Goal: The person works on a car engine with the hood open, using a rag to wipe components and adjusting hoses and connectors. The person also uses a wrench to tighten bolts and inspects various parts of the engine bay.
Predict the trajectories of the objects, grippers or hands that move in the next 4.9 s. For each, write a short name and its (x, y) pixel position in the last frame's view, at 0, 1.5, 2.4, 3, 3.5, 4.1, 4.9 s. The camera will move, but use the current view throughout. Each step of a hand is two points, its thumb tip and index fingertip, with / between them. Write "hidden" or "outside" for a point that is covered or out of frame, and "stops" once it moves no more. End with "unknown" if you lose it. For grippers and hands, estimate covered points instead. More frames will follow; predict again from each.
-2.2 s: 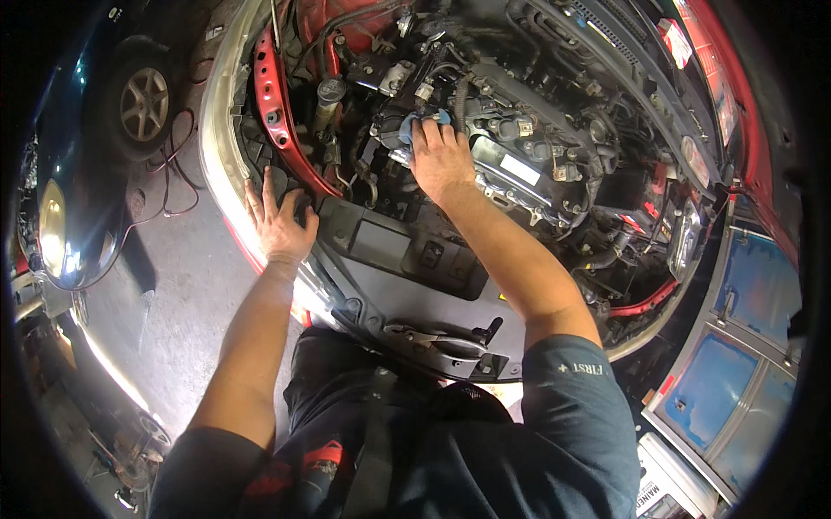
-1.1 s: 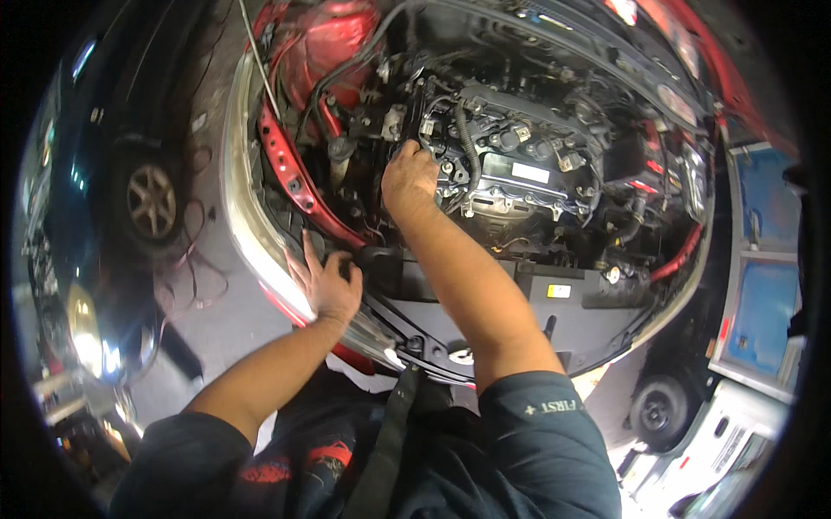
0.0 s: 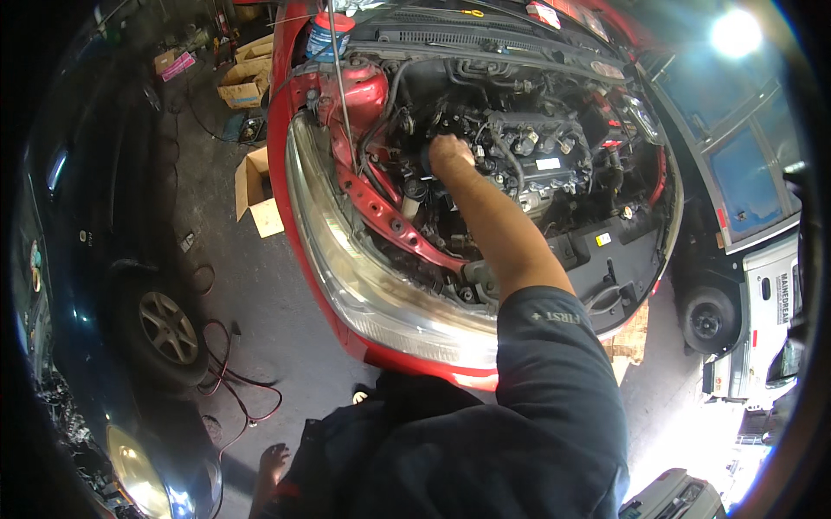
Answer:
blue-gray round rag: (431, 156) (461, 145) (466, 178) (513, 344) (516, 419) (514, 479) (642, 265)
left hand: (284, 452)/(285, 448) (258, 285)/(261, 290) (260, 284)/(260, 292) (261, 314)/(266, 315) (424, 310)/(428, 306) (426, 283)/(423, 274) (481, 311)/(474, 301)
right hand: (441, 157)/(441, 152) (444, 160)/(458, 143) (460, 203)/(488, 192) (511, 376)/(524, 354) (433, 518)/(436, 517) (514, 496)/(517, 487) (653, 290)/(660, 272)

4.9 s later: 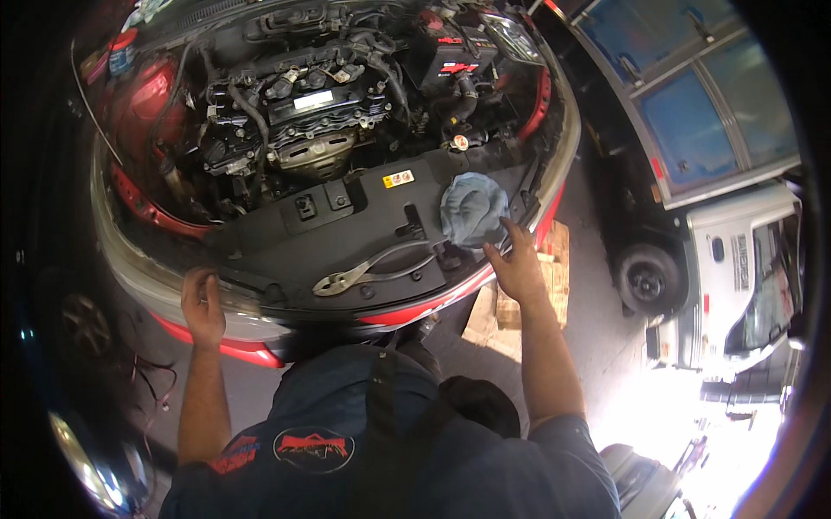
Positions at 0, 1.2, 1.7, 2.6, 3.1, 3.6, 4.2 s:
left hand: (211, 279)/(208, 268) (239, 276)/(216, 277) (243, 270)/(220, 271) (247, 261)/(223, 265) stops
right hand: (490, 246)/(507, 219) (458, 253)/(450, 207) (457, 253)/(452, 203) unknown

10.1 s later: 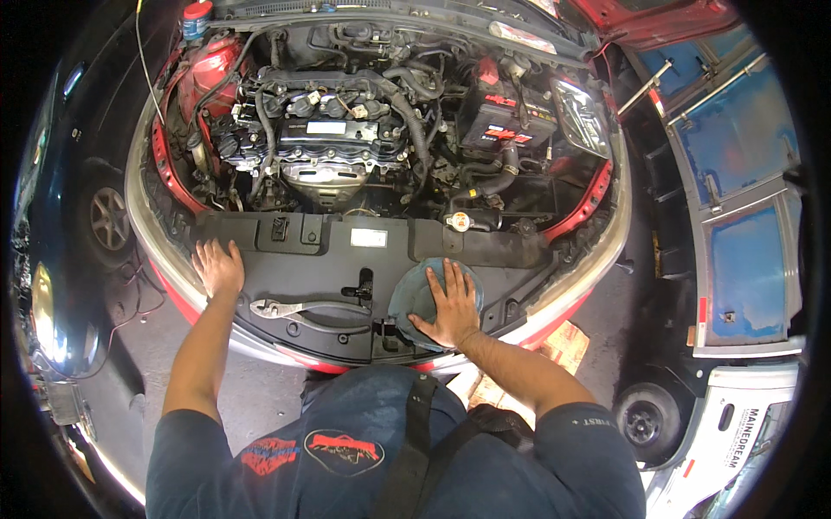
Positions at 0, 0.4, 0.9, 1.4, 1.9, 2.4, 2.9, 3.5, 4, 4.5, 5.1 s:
corrugated wiring harness with connector: (413, 125) (413, 125) (413, 125) (413, 125) (413, 125) (403, 142) (429, 136) (417, 136) stops
left hand: (230, 244)/(212, 239) (234, 238)/(215, 235) (246, 239)/(226, 230) (238, 246)/(222, 235) (344, 224)/(336, 219) (419, 189)/(393, 184) (434, 181)/(423, 189) (457, 198)/(418, 182) (447, 178)/(428, 176) (445, 166)/(435, 175) (435, 163)/(437, 174)
right hand: (414, 317)/(432, 268) (463, 406)/(471, 398) (412, 499)/(413, 503) (458, 392)/(462, 388) (472, 297)/(465, 290) (460, 208)/(452, 204) (448, 246)/(438, 224) (470, 211)/(466, 207) (468, 204)/(465, 195) stops

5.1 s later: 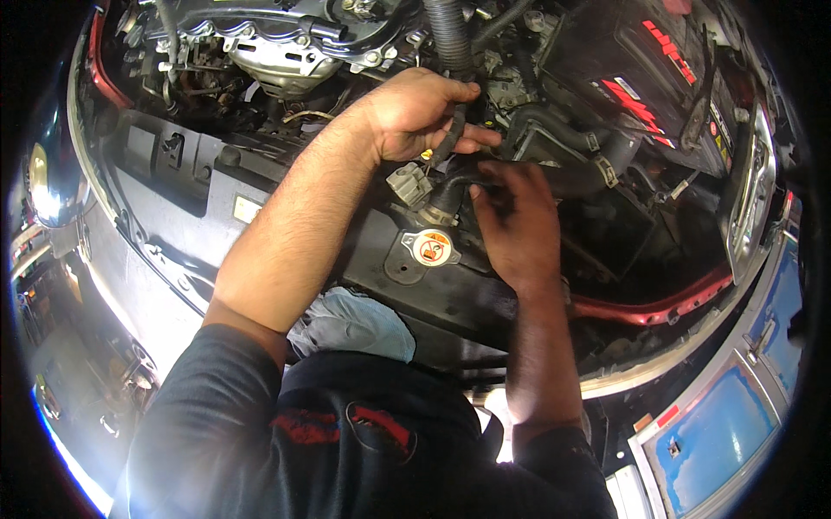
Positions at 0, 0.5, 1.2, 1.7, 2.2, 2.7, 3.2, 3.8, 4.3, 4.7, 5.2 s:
corrugated wiring harness with connector: (449, 32) (457, 29) (491, 19) (503, 8) (488, 18) (472, 20) (514, 2) (540, 0) outside outside (444, 1)
left hand: (470, 84)/(472, 102) (493, 118)/(442, 95) (481, 141)/(459, 102) (487, 136)/(469, 107) (476, 138)/(459, 104) (475, 137)/(446, 99) (527, 138)/(484, 95) (581, 141)/(487, 77) (592, 137)/(492, 66) (530, 114)/(475, 71) (491, 71)/(469, 72)
right hand: (475, 192)/(486, 169) (487, 195)/(493, 169) (498, 196)/(494, 171) (498, 196)/(502, 174) (491, 195)/(493, 166) (482, 193)/(488, 162) (494, 189)/(501, 161) (505, 202)/(521, 165) (503, 192)/(515, 158) (493, 191)/(502, 161) (466, 195)/(481, 161)

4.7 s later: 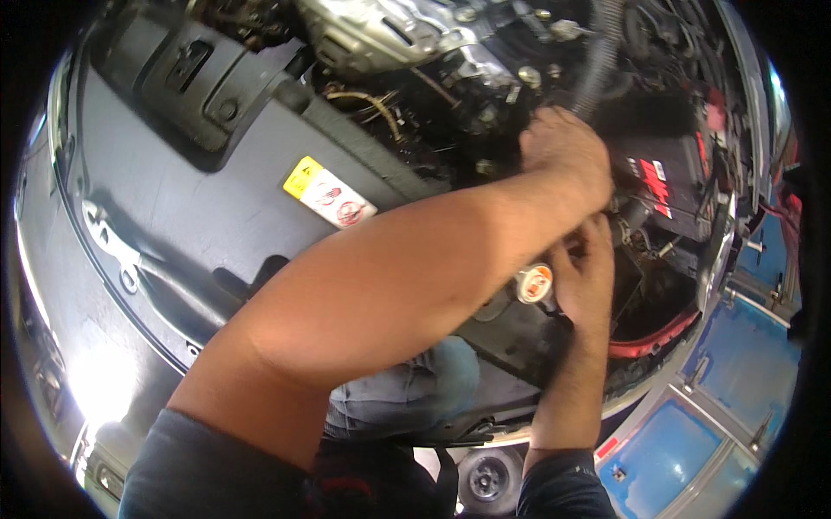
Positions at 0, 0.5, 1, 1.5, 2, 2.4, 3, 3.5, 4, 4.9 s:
corrugated wiring harness with connector: (596, 71) (561, 52) (540, 46) (545, 34) (565, 39) (579, 50) (553, 45) (539, 53) (555, 61) (513, 49)
left hand: (589, 173)/(547, 121) (578, 128)/(545, 120) (555, 118)/(509, 106) (553, 97)/(522, 82) (565, 97)/(554, 96) (573, 85)/(571, 92) (565, 122)/(531, 92) (526, 149)/(510, 126) (534, 151)/(519, 119) (489, 125)/(485, 112)
right hand: (549, 235)/(560, 209) (531, 235)/(547, 205) (516, 246)/(538, 206) (517, 247)/(540, 207) (519, 246)/(543, 205) (517, 247)/(540, 207) (519, 244)/(543, 203) (515, 245)/(537, 205) (515, 246)/(538, 204) (522, 251)/(542, 210)

